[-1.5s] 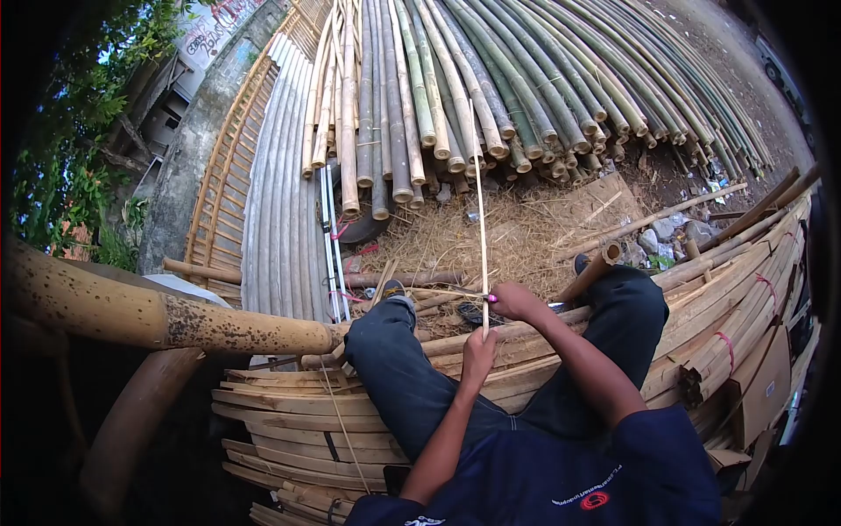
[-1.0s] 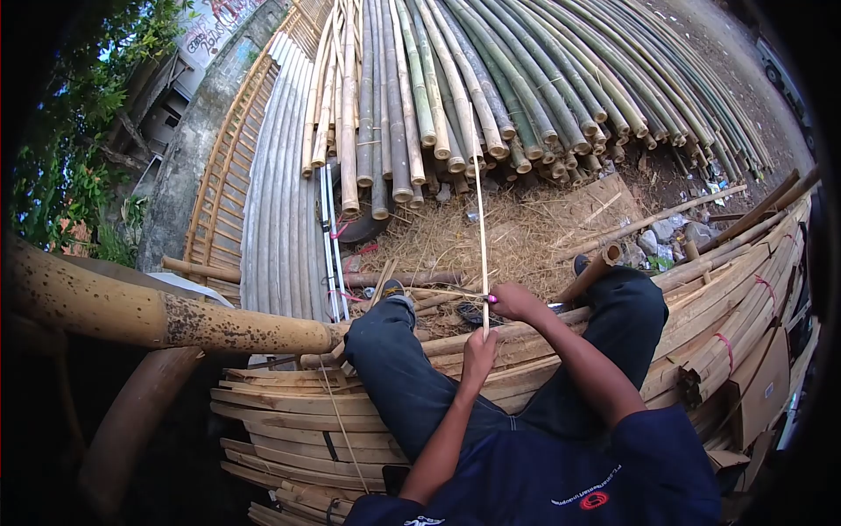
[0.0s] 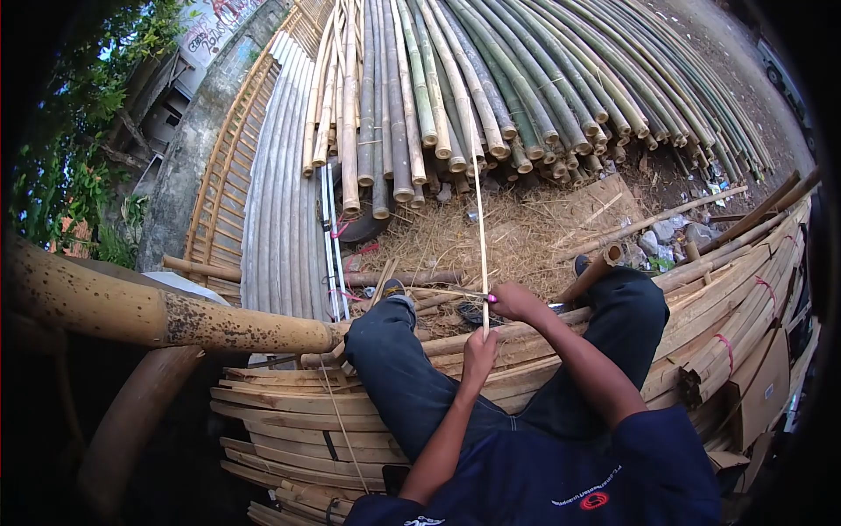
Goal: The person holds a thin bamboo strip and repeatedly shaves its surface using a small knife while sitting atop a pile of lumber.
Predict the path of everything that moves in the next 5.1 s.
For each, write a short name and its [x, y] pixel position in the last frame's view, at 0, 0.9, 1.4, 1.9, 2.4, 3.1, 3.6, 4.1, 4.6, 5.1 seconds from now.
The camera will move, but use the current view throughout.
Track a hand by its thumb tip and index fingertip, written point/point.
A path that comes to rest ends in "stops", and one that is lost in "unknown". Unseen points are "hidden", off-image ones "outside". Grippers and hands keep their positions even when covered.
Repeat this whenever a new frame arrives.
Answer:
thin bamboo strip: hidden [481, 226] [479, 217] [517, 204] [475, 208] [463, 225] [530, 188] [456, 213] [471, 211] [454, 221]
small pink-handled knife: [490, 299] [488, 309] [507, 274] [536, 248] [503, 265] [479, 327] [529, 249] [487, 285] [492, 276] [494, 298]
right hand: [493, 302]/[496, 297] [492, 309]/[498, 307] [508, 275]/[515, 280] [524, 249]/[531, 259] [493, 267]/[490, 282] [490, 323]/[497, 318] [531, 236]/[522, 258] [478, 294]/[486, 302] [481, 290]/[491, 298] [491, 299]/[500, 299]

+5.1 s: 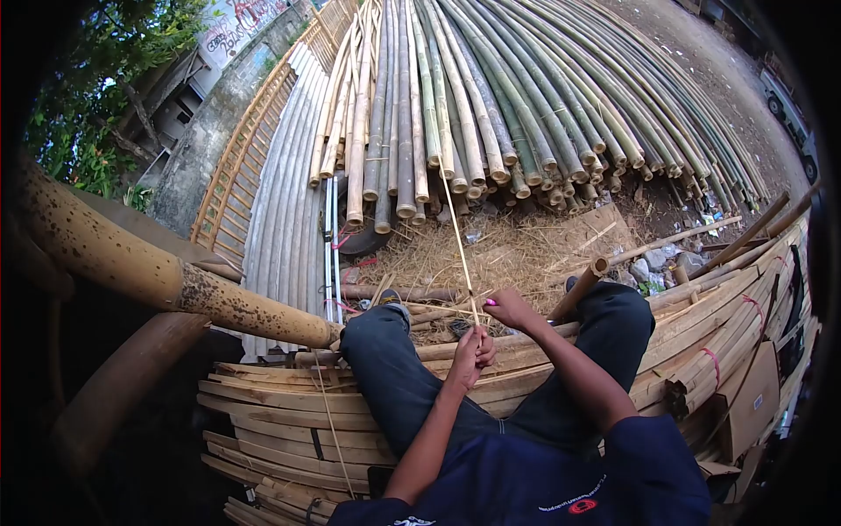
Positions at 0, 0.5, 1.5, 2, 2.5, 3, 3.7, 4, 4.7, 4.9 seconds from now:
thin bamboo strip: [456, 226] [468, 224] [479, 225] [501, 229] [519, 205] [473, 214] [585, 207] [545, 182] [465, 216] [462, 223]
small pink-handled knife: [488, 302] [475, 325] [499, 284] [523, 269] [515, 273] [487, 307] [529, 266] [530, 255] [487, 299] [479, 312]
left hand: [477, 323]/[483, 334] [481, 341]/[478, 344] [478, 329]/[485, 347] [486, 346]/[492, 362] [490, 332]/[496, 341] [471, 326]/[482, 335] [509, 344]/[515, 358] [500, 338]/[506, 352] [473, 327]/[483, 337] [472, 328]/[482, 338]
right hand: [485, 303]/[493, 304] [483, 318]/[492, 316] [495, 289]/[506, 292] [518, 273]/[523, 278] [509, 273]/[513, 284] [485, 308]/[492, 307] [522, 264]/[528, 275] [514, 262]/[521, 274] [486, 294]/[498, 297] [480, 314]/[487, 311]

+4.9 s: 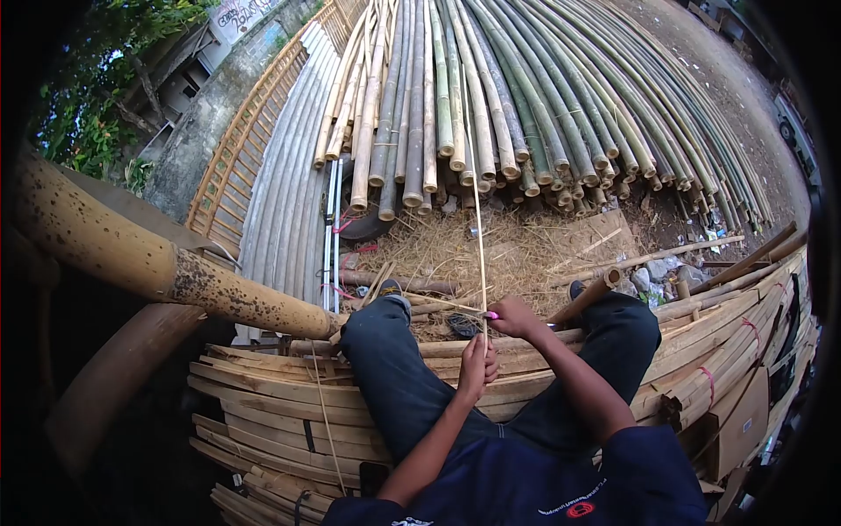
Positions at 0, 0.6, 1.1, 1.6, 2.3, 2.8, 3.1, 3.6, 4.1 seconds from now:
thin bamboo strip: [478, 221] [476, 223] [475, 229] [469, 231] [508, 229] [514, 239] [519, 251] [565, 241] [607, 172]
small pink-handled knife: [488, 314] [488, 315] [490, 313] [489, 307] [500, 301] [503, 304] [531, 266] [568, 250] [624, 167]
left hand: [480, 332]/[490, 343] [481, 332]/[492, 341] [484, 332]/[494, 342] [479, 335]/[489, 346] [487, 336]/[492, 350] [476, 365]/[480, 380] [478, 394]/[474, 406] [486, 398]/[487, 411] [514, 314]/[517, 330]
right hand: [489, 317]/[496, 314] [490, 316]/[496, 316] [490, 314]/[496, 313] [490, 308]/[499, 309] [503, 298]/[511, 300] [505, 301]/[512, 302] [530, 270]/[537, 276] [553, 242]/[536, 249] [612, 161]/[598, 174]

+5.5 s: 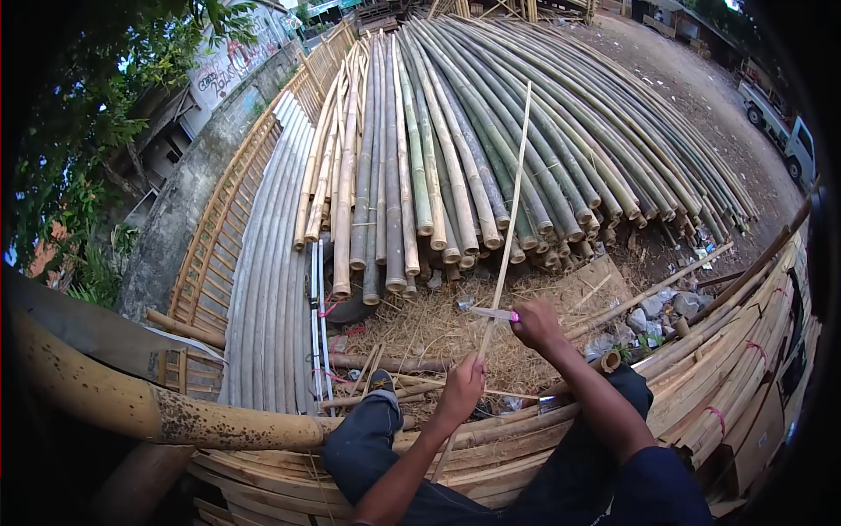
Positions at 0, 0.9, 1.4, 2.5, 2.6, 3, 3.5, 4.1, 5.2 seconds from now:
thin bamboo strip: [506, 263] [502, 286] [493, 285] [517, 294] [521, 298] [530, 298] [518, 280] [500, 295] [510, 339]
small pink-handled knife: [505, 316] [522, 287] [509, 309] [535, 278] [553, 270] [552, 275] [504, 344] [503, 317] [534, 306]
left hand: [478, 359]/[480, 368] [481, 355]/[484, 365] [483, 350]/[487, 359] [501, 379]/[486, 384] [508, 384]/[494, 390] [515, 393]/[498, 394] [510, 377]/[494, 378] [502, 370]/[486, 372] [498, 406]/[497, 416]
right hand: [512, 315]/[519, 318] [505, 294]/[507, 299] [499, 309]/[502, 317] [539, 289]/[543, 295] [552, 280]/[554, 288] [550, 286]/[554, 293] [515, 340]/[521, 336] [514, 317]/[520, 319] [531, 309]/[529, 329]

